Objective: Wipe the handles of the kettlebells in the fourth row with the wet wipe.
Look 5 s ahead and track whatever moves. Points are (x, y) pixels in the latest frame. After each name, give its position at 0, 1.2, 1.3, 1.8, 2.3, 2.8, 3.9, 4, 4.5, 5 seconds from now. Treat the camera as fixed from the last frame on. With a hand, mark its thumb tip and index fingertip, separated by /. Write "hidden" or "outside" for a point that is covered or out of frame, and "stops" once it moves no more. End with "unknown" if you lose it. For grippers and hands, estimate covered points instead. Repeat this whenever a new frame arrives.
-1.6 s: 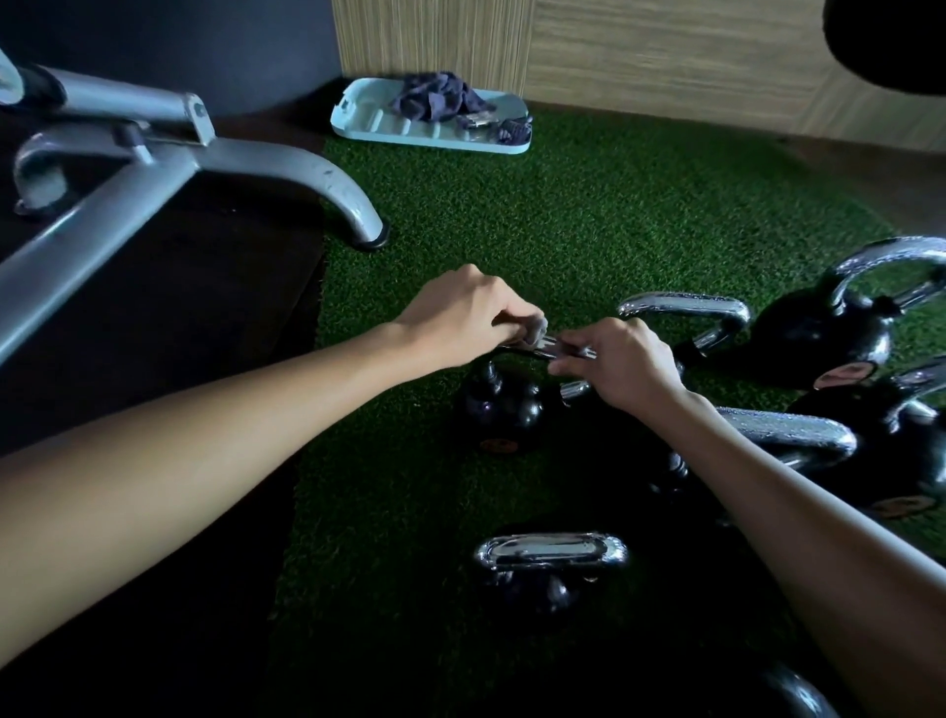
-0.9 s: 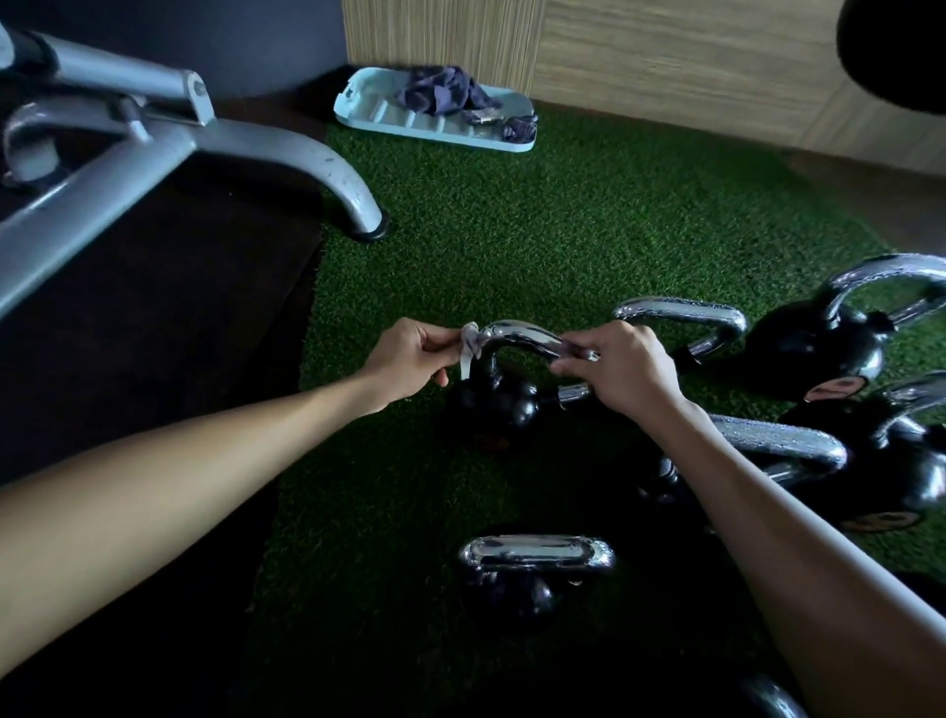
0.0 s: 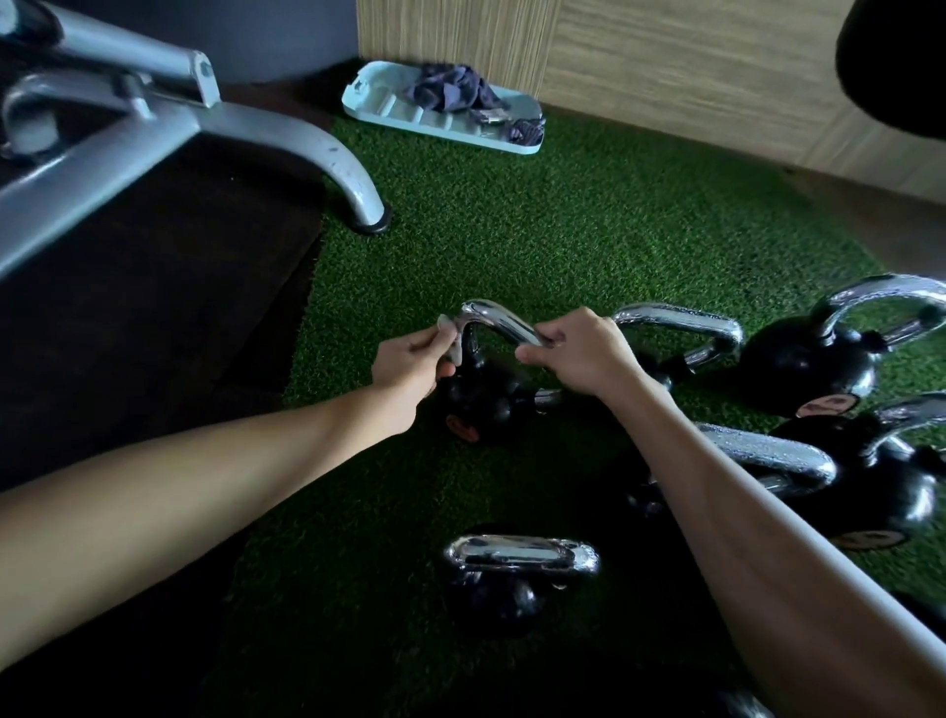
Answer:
white wet wipe: (451, 339) (478, 328) (471, 319) (516, 359) (539, 399) (510, 388) (535, 323) (522, 330) (486, 371) (452, 340)
small black kettlebell with chrome handle: (495, 376) (510, 371) (504, 368) (511, 365) (503, 363) (503, 361) (503, 367) (496, 367) (482, 384) (467, 393)
left hand: (454, 323)/(456, 331) (488, 317)/(461, 309) (485, 309)/(458, 300) (533, 354)/(504, 335) (559, 411)/(539, 390) (528, 406)/(510, 384) (524, 310)/(469, 297) (522, 315)/(461, 301) (468, 350)/(437, 310) (436, 382)/(410, 334)
right hand: (518, 351)/(549, 367) (526, 349)/(526, 345) (520, 339)/(520, 337) (543, 327)/(536, 342) (535, 322)/(533, 330) (529, 323)/(531, 326) (546, 353)/(541, 348) (531, 361)/(528, 354) (499, 385)/(501, 394) (453, 347)/(465, 347)

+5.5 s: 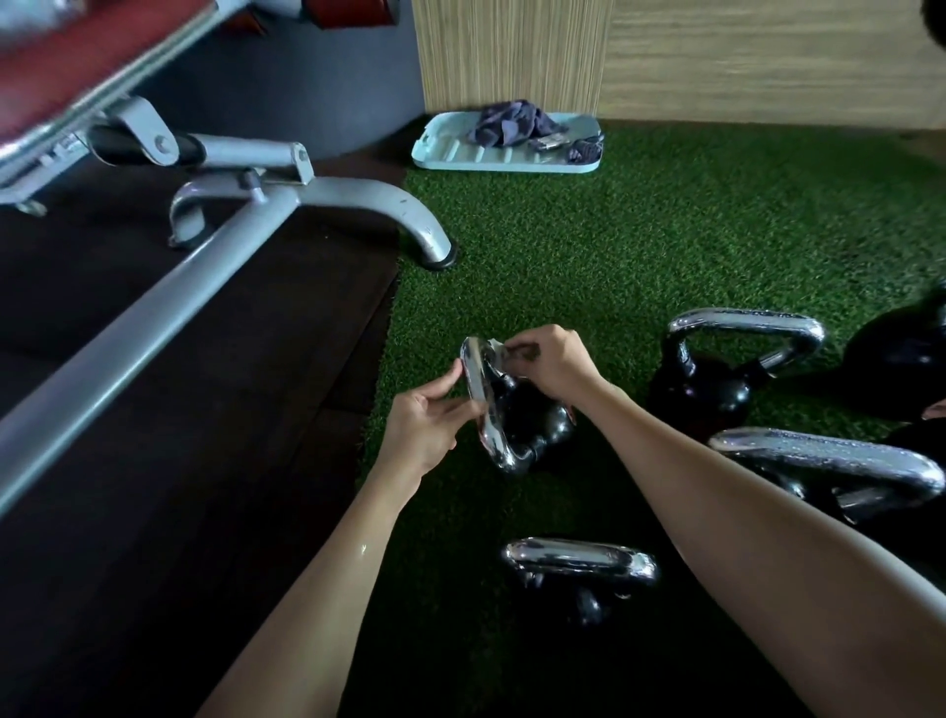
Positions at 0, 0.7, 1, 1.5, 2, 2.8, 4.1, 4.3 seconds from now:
white wet wipe: (500, 357) (497, 385) (501, 387) (521, 435) (530, 444) (506, 427) (501, 359) (502, 369)
left hand: (485, 401)/(462, 362) (477, 404)/(457, 362) (486, 397)/(465, 356) (483, 384)/(462, 346) stops
right hand: (499, 363)/(503, 351) (496, 388)/(487, 366) (497, 381)/(496, 362) (514, 438)/(512, 419) (533, 448)/(523, 427) (508, 434)/(495, 422) (494, 352)/(492, 358) (505, 361)/(508, 367)

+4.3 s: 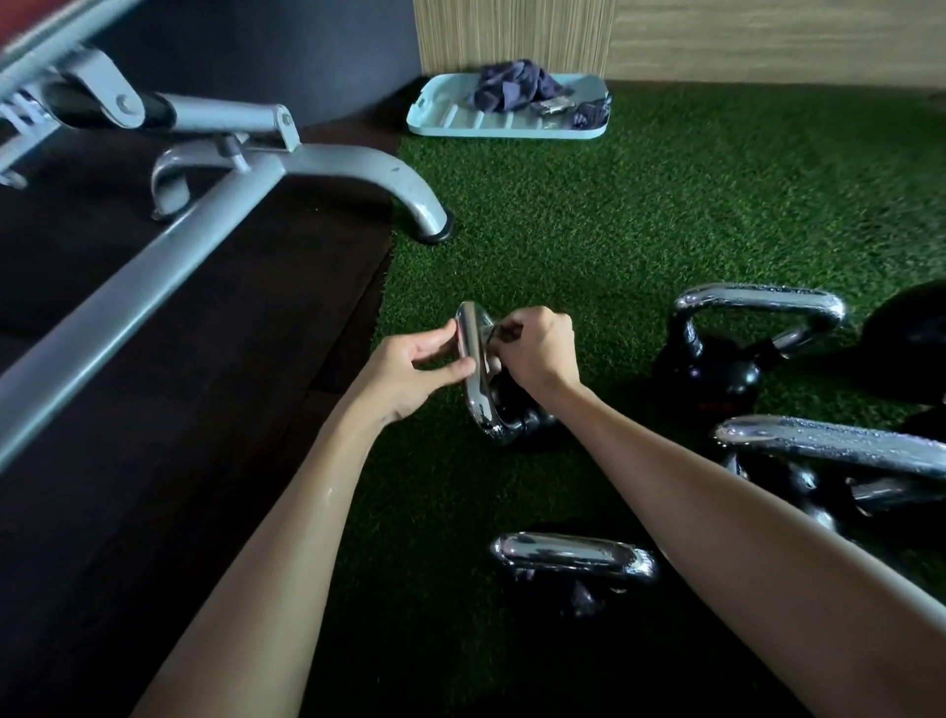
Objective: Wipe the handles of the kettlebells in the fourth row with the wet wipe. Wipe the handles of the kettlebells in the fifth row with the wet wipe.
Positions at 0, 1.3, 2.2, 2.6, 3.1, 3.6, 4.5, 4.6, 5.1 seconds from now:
white wet wipe: (495, 349) (633, 349) (781, 259) (873, 300) (770, 324) (790, 335) (837, 349) (832, 346) (797, 378)
small black kettlebell with chrome handle: (503, 383) (557, 375) (555, 357) stops
small black kettlebell with chrome handle: (729, 352) (729, 352) (729, 352) (726, 346) (728, 373) (730, 369) (733, 357) stops
left hand: (476, 367)/(458, 323) (529, 343)/(593, 293) (623, 309)/(641, 261) (740, 319)/(750, 279) (745, 358)/(737, 326) (742, 356)/(742, 316) (733, 335)/(725, 297) (729, 337)/(719, 299) (719, 340)/(711, 304)
right hand: (499, 341)/(501, 347) (637, 328)/(641, 317) (800, 242)/(795, 210) (880, 281)/(866, 257) (766, 326)/(758, 314) (790, 350)/(778, 332) (827, 354)/(838, 332) (825, 351)/(838, 329) (790, 380)/(803, 360)

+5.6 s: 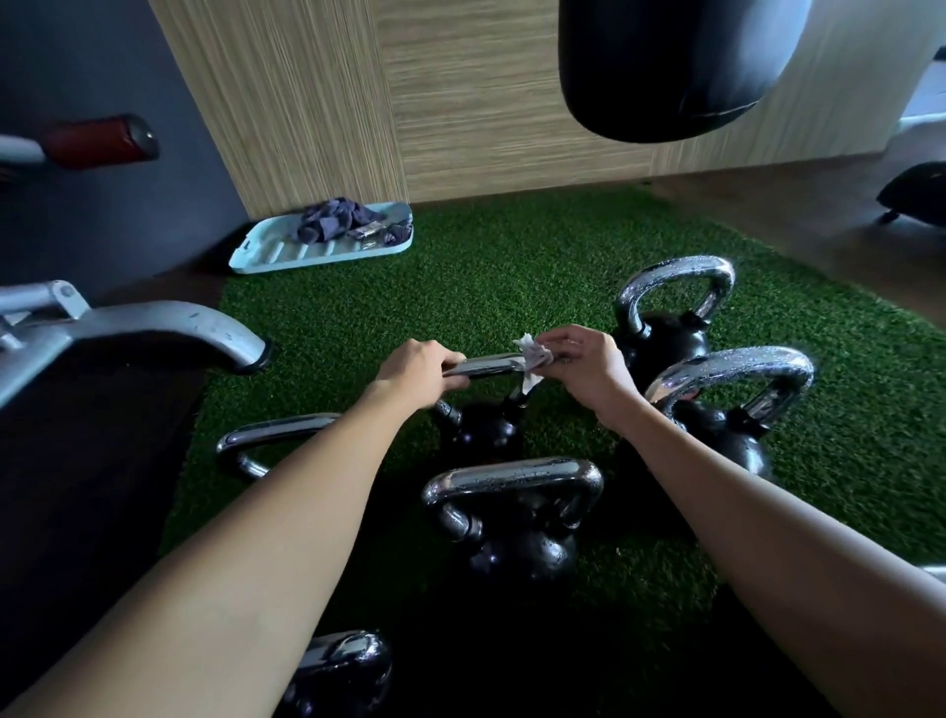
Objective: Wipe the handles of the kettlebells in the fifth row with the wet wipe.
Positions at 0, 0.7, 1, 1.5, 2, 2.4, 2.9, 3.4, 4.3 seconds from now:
white wet wipe: (532, 361) (463, 348) (430, 339) (491, 377) (483, 385) (469, 411) (451, 403) (446, 348) (534, 375)
small black kettlebell with chrome handle: (482, 410) (475, 403) (474, 412) (494, 414) (504, 419) (503, 418) (499, 415) (472, 413) (471, 404)
left hand: (469, 382)/(460, 356) (466, 350)/(472, 353) (435, 341)/(424, 332) (493, 370)/(498, 359) (486, 385)/(485, 363) (468, 413)/(470, 395) (450, 401)/(449, 392) (444, 351)/(430, 345) (445, 382)/(452, 354)
right hand: (527, 374)/(535, 344) (476, 377)/(476, 346) (491, 365)/(487, 333) (534, 396)/(519, 362) (575, 399)/(557, 373) (568, 395)/(550, 376) (558, 388)/(542, 362) (457, 375)/(456, 332) (534, 374)/(541, 376)

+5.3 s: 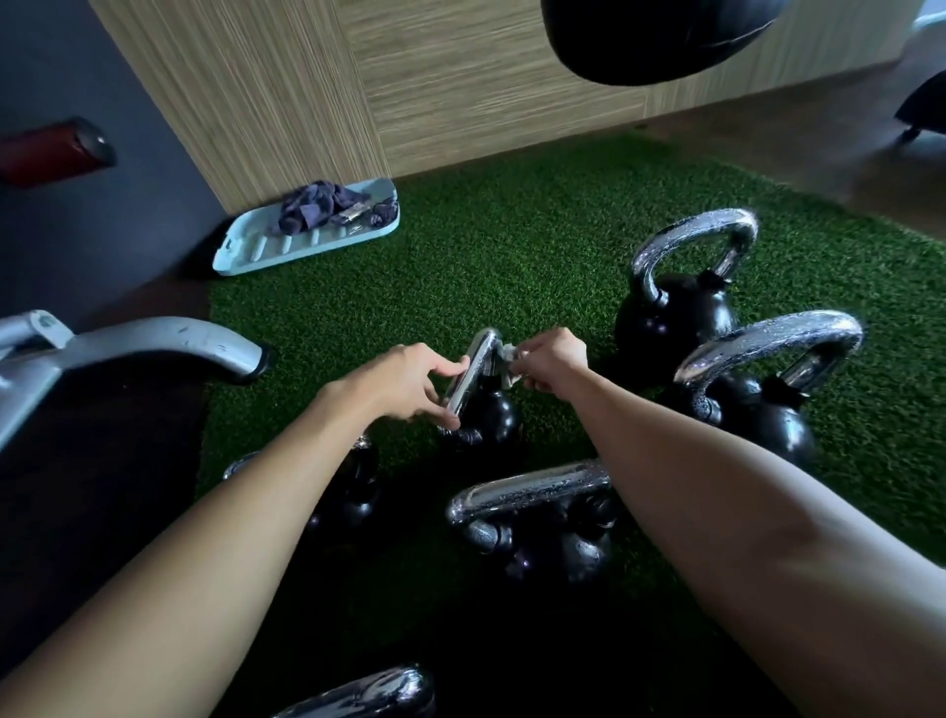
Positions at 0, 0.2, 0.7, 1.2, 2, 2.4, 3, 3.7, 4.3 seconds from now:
white wet wipe: (507, 366) (500, 370) (499, 349) (478, 346) (459, 434) (490, 410) (518, 311) (510, 341) (475, 392)
small black kettlebell with chrome handle: (480, 400) (481, 396) (479, 393) (476, 399) (466, 393) (470, 393) (474, 392) (475, 404) (460, 422)
left hand: (463, 428)/(469, 356) (457, 427)/(470, 353) (456, 425)/(464, 350) (456, 423)/(456, 356) (449, 417)/(458, 346) (454, 421)/(458, 346) (431, 408)/(443, 363) (466, 340)/(431, 337) (458, 376)/(410, 352)
right hand: (511, 370)/(518, 357) (500, 382)/(504, 371) (489, 362)/(499, 353) (475, 364)/(482, 341) (460, 436)/(468, 422) (494, 409)/(499, 406) (512, 331)/(520, 304) (510, 355)/(517, 338) (476, 409)/(478, 385)

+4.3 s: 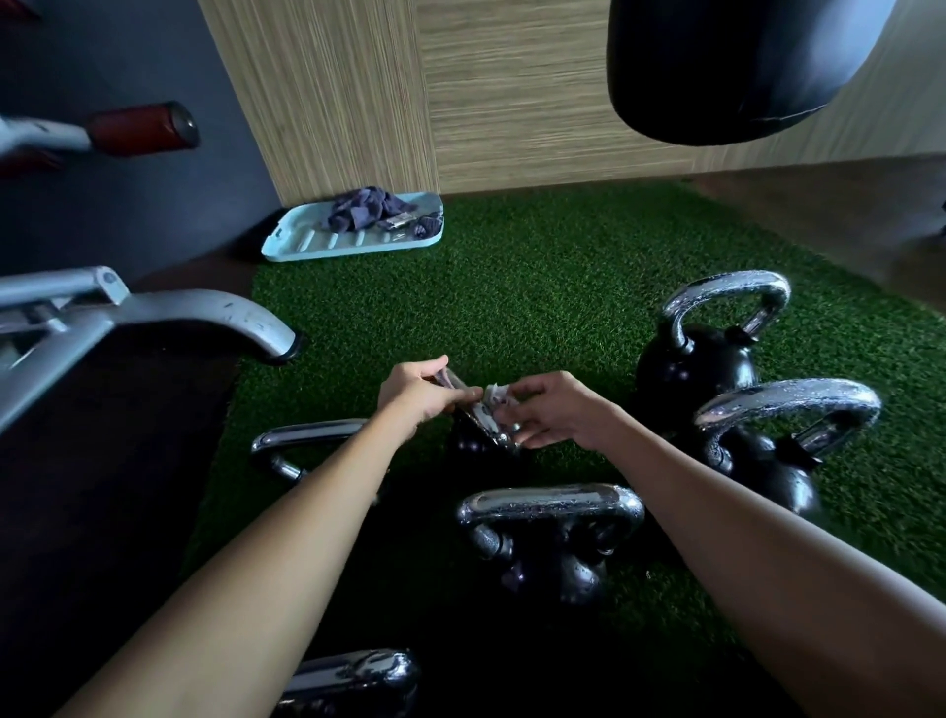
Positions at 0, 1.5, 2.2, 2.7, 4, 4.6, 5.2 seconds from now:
white wet wipe: (498, 404) (475, 364) (477, 426) (474, 460) (467, 459) (461, 462) (455, 395)
small black kettlebell with chrome handle: (480, 429) (490, 428) (489, 432) (475, 428) (461, 433) (463, 434) (473, 439)
left hand: (484, 386)/(442, 357) (482, 409)/(458, 351) (467, 408)/(449, 347) (458, 413)/(438, 356) (443, 425)/(421, 361) (444, 427)/(425, 362) (449, 428)/(431, 359)
right hand: (497, 420)/(501, 398) (464, 382)/(468, 365) (471, 434)/(475, 416) (468, 464)/(471, 448) (488, 475)/(459, 452) (464, 464)/(450, 452) (450, 400)/(452, 385)

